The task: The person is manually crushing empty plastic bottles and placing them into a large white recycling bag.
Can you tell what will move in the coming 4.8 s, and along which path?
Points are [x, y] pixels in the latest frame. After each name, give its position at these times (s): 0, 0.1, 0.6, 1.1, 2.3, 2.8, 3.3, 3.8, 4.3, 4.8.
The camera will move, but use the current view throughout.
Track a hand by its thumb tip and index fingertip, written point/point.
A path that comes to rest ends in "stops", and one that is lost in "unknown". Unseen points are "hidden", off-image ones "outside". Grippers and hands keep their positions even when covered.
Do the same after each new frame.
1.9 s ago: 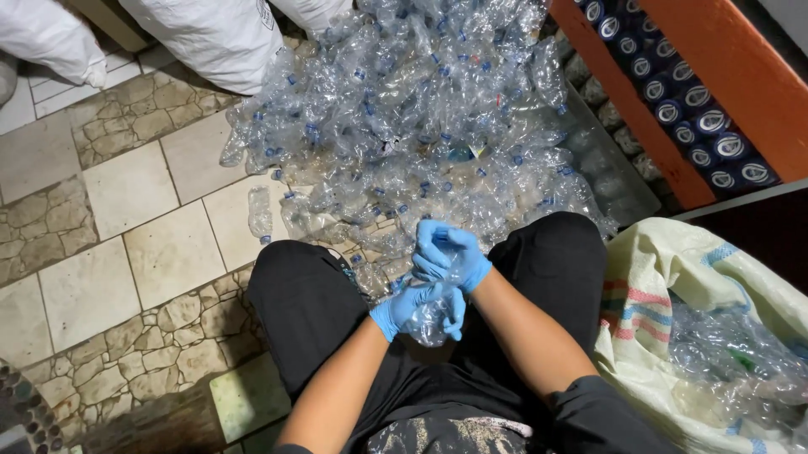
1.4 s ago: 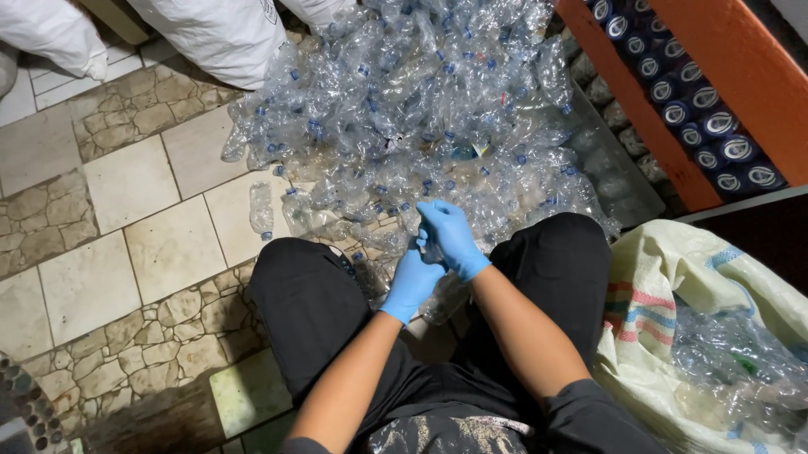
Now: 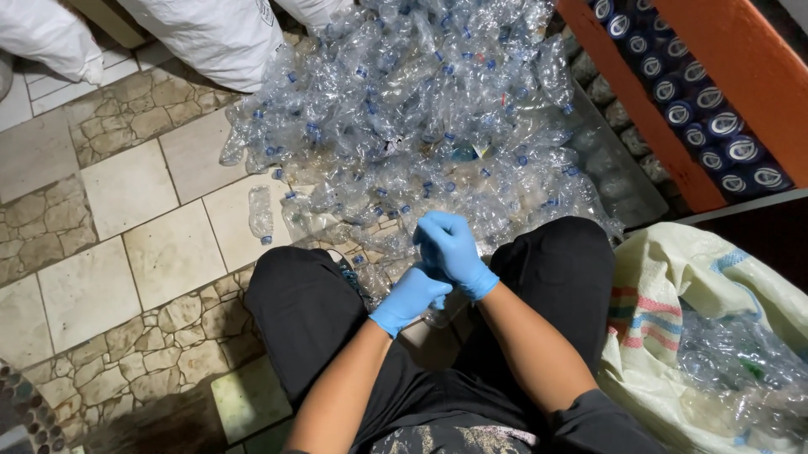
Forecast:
clear plastic bottle with blue neck: [432, 269] [427, 260] [415, 263] [442, 317] [412, 269] [461, 277] [791, 375] [740, 341] hidden hidden
pale woven sack with red and blue stripes: [707, 338] [707, 338] [707, 338] [707, 338] [707, 338] [707, 338] [707, 338] [707, 338] [707, 338] [723, 366]
left hand: [450, 285]/[443, 287] [454, 284]/[447, 287] [456, 288]/[447, 290] [448, 328]/[441, 339] [449, 293]/[444, 277] [451, 259]/[448, 262] [461, 300]/[465, 270] [447, 299]/[446, 274] [454, 299]/[450, 273] [634, 376]/[678, 353]
right hand: [421, 217]/[420, 240] [416, 218]/[415, 243] [405, 230]/[408, 249] [474, 265]/[405, 262] [400, 226]/[412, 245] [442, 236]/[452, 257] outside [801, 331]/outside [765, 348]/[775, 340] [678, 397]/[695, 346]

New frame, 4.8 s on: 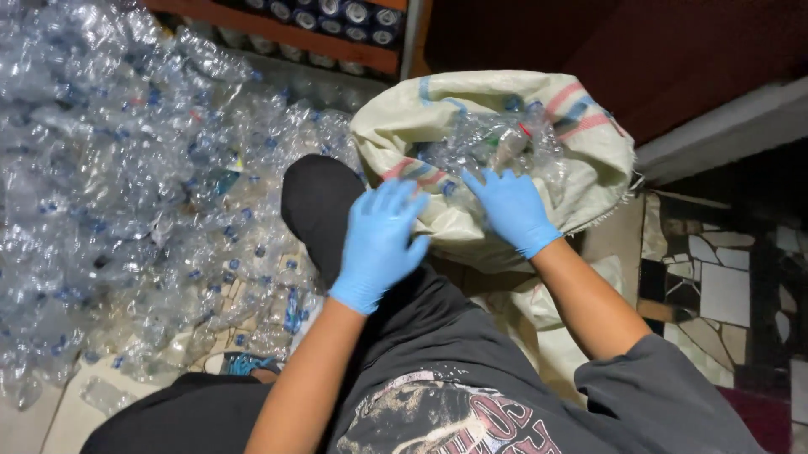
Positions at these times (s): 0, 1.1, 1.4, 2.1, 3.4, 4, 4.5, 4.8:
pale woven sack with red and blue stripes: [492, 166] [494, 194] [491, 196] [485, 183] [482, 159] stops
clear plastic bottle: hidden hidden hidden hidden hidden [123, 247] [159, 291] [201, 306]
left hand: [425, 238]/[426, 199] [483, 272]/[474, 242] [450, 217]/[436, 180] [421, 202]/[420, 174] [164, 310]/[166, 303] [116, 277]/[133, 288] [169, 284]/[173, 274] [210, 296]/[227, 281]
right hand: [491, 211]/[467, 171] [493, 134]/[482, 124] [472, 153]/[490, 113] [475, 185]/[477, 141] [274, 228]/[262, 218] [176, 268]/[143, 276] [164, 279]/[131, 275] [163, 287]/[118, 287]

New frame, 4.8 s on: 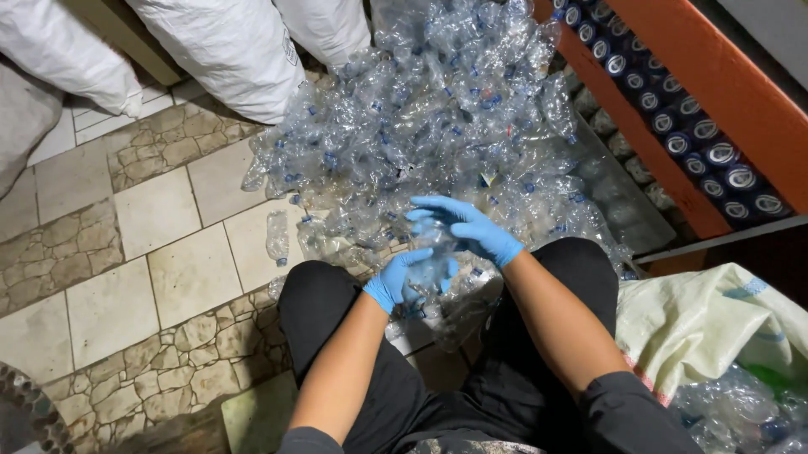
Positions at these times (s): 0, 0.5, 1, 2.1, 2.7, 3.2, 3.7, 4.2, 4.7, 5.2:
clear plastic bottle: [431, 255] [425, 242] [407, 237] [424, 240] [782, 309] [794, 375] hidden hidden hidden hidden
left hand: [425, 249]/[444, 250] [453, 266]/[449, 244] [420, 258]/[410, 246] [433, 255]/[413, 208] [425, 264]/[421, 219] [426, 269]/[418, 230] [434, 290]/[414, 253] [404, 236]/[383, 210] [399, 239]/[380, 221] [400, 246]/[387, 225]
right hand: [457, 233]/[415, 200] [419, 233]/[422, 228] [408, 237]/[406, 202] [421, 221]/[432, 227] outside outside [686, 258]/[679, 241] [408, 269]/[412, 268] [452, 338]/[451, 331] [458, 333]/[459, 332]

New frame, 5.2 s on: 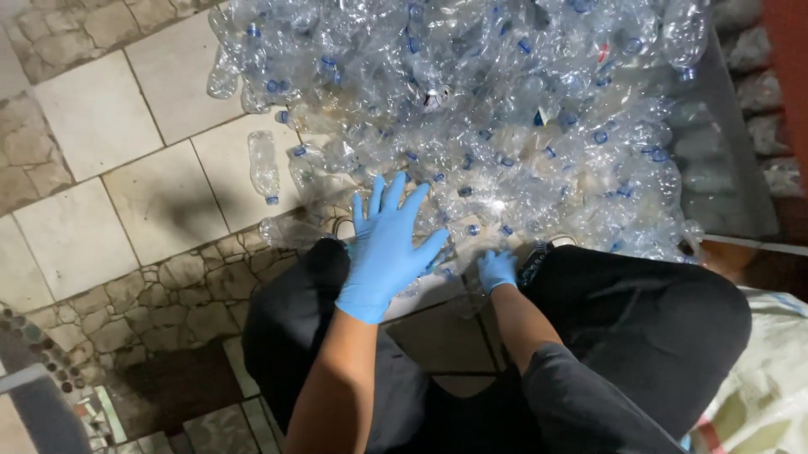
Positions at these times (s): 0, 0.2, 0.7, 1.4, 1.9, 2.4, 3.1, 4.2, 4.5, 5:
clear plastic bottle with blue neck: [472, 295] [465, 284] [465, 284] [453, 289] [424, 275] [508, 250] [564, 390] outside [536, 399] [508, 343]
left hand: [445, 233]/[425, 187] [450, 235]/[428, 190] [450, 232]/[429, 190] [448, 229]/[429, 187] [448, 238]/[429, 193] [462, 229]/[428, 156] [511, 267]/[506, 241] [502, 308]/[516, 301] [504, 286]/[507, 282] [486, 264]/[482, 245]
right hand: [484, 266]/[485, 262] [493, 261]/[486, 258] [495, 258]/[493, 260] [488, 267]/[481, 266] [445, 270]/[450, 263] [515, 156]/[517, 155] [549, 191]/[503, 177] [540, 187]/[471, 171] [521, 159]/[474, 171] [459, 170]/[471, 176]

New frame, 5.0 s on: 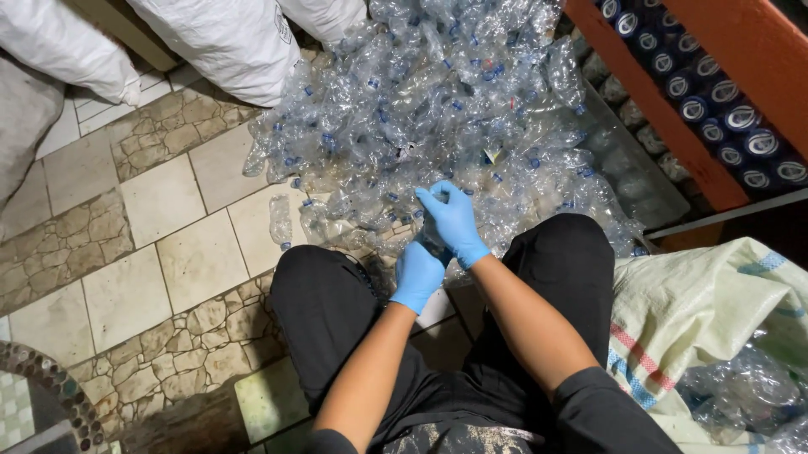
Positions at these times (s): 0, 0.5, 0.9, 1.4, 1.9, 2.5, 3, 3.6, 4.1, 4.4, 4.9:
clear plastic bottle with blue neck: [432, 242] [438, 274] [439, 263] [431, 245] [436, 283] [437, 276] [422, 255] [468, 239] [656, 239] outside outside
left hand: [444, 255]/[442, 248] [447, 281]/[459, 288] [464, 276]/[460, 260] [445, 269]/[449, 259] [452, 295]/[452, 299] [456, 289]/[454, 269] [455, 277]/[450, 254] [451, 249]/[441, 228] [461, 285]/[462, 270] [455, 289]/[451, 274] [448, 277]/[449, 264]
right hand: [416, 196]/[427, 202] [452, 194]/[433, 227] [415, 203]/[414, 219] [418, 198]/[415, 216] [443, 210]/[417, 249] [405, 218]/[421, 233] [399, 213]/[414, 227] [455, 182]/[459, 204] [762, 225]/[739, 231] outside outside

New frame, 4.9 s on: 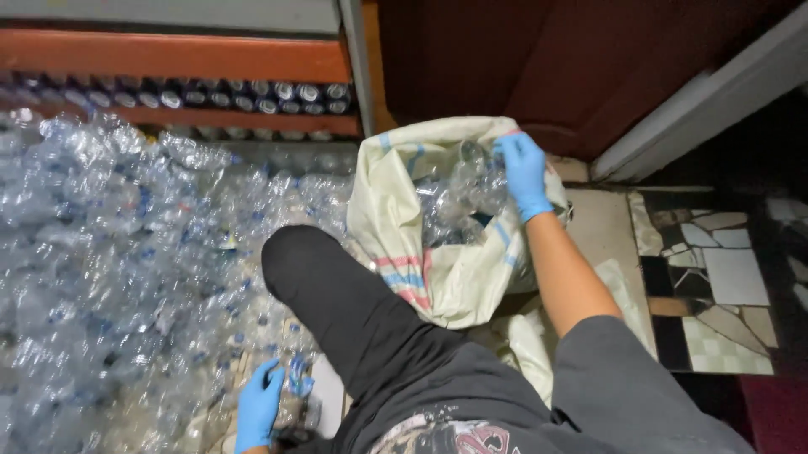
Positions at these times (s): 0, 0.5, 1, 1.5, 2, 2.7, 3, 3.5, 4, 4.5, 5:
clear plastic bottle with blue neck: hidden hidden hidden [209, 301] [210, 292] [168, 343] [140, 376] [229, 380] [209, 379] [206, 416] [203, 409]
left hand: [281, 375]/[276, 363] [260, 359]/[248, 346] [113, 380]/[101, 371] [172, 388]/[176, 379] [181, 387]/[185, 377] [185, 379]/[142, 375] [170, 381]/[173, 365] [234, 371]/[240, 366] [221, 388]/[223, 386] [230, 403]/[231, 388] [221, 398]/[224, 412]
right hand: [506, 142]/[498, 143] [446, 125]/[437, 123] [198, 230]/[186, 230] [204, 287]/[200, 277] [195, 278]/[195, 263] [147, 317]/[155, 313] [112, 346]/[98, 338] [156, 352]/[153, 358] [160, 375]/[178, 364] [134, 352]/[147, 394] [136, 389]/[148, 389]

